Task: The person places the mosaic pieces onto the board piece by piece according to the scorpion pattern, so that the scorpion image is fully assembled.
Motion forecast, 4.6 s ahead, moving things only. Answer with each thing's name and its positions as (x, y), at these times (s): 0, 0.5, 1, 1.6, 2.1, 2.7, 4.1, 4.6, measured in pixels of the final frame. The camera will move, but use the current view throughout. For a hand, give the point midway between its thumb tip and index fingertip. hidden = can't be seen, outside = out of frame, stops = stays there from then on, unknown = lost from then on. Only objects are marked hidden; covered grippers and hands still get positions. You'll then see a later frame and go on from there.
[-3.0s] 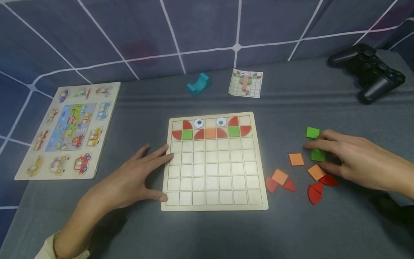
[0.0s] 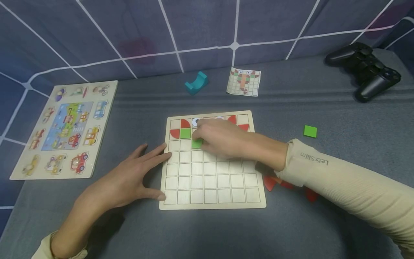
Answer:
orange square tile: (294, 158) (294, 158) (294, 158) (294, 158) (294, 158) (296, 156) (213, 144) (209, 143)
right hand: (199, 147) (201, 149) (202, 149) (247, 155) (290, 160) (299, 162) (217, 148) (215, 144)

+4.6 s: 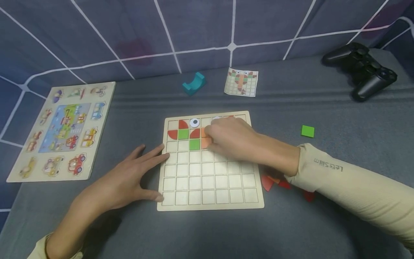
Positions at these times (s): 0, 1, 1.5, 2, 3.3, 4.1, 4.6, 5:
green square tile: (308, 131) (308, 131) (308, 131) (308, 131) (283, 134) (220, 142) stops
right hand: (213, 145) (225, 147) (265, 142) (311, 131) (286, 139) (224, 144) (222, 146) (224, 151)

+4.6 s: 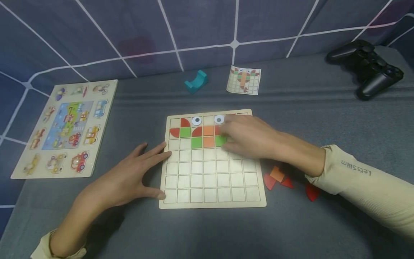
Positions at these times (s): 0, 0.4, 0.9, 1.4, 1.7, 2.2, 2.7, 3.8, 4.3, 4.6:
red quarter-circle tile: (269, 182) (269, 182) (269, 182) (269, 182) (269, 182) (272, 180) (274, 174) (197, 156) stops
right hand: (224, 145) (226, 149) (238, 158) (259, 175) (263, 185) (268, 185) (268, 177) (195, 158) stops

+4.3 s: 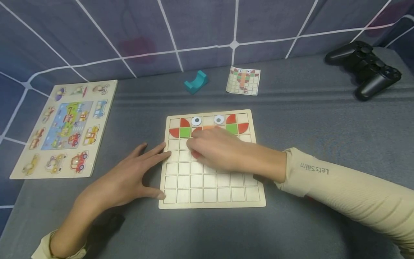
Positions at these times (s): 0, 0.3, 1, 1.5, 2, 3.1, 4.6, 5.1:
red quarter-circle tile: (311, 194) (311, 194) (311, 194) (311, 194) (311, 194) (306, 189) (305, 181) hidden
right hand: (194, 156) (194, 159) (195, 159) (212, 159) (262, 173) (305, 197) (284, 182) (275, 173)

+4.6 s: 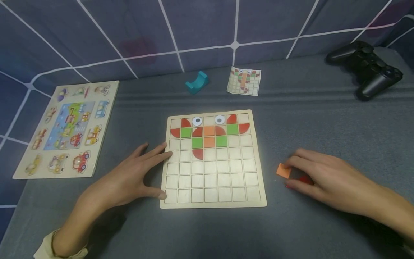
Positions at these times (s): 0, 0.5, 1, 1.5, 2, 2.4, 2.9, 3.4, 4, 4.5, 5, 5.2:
orange square tile: (284, 170) (278, 171) (235, 155) (209, 153) stops
red quarter-circle tile: (305, 181) hidden hidden hidden hidden hidden hidden (306, 182) (303, 185) (299, 177) (266, 167) (245, 161)
right hand: (285, 182) (276, 173) (234, 157) (205, 155) (205, 156) (224, 157) (278, 177) (303, 190) (300, 190) (295, 182) (262, 173) (242, 166)

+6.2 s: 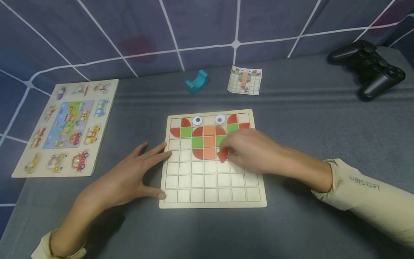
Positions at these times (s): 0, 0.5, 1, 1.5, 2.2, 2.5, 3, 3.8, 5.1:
orange square tile: hidden hidden hidden hidden (316, 170) (316, 170) (314, 168) (250, 165) (210, 167)
right hand: (225, 158) (223, 155) (222, 154) (234, 151) (302, 163) (312, 174) (312, 175) (249, 169) (208, 172)

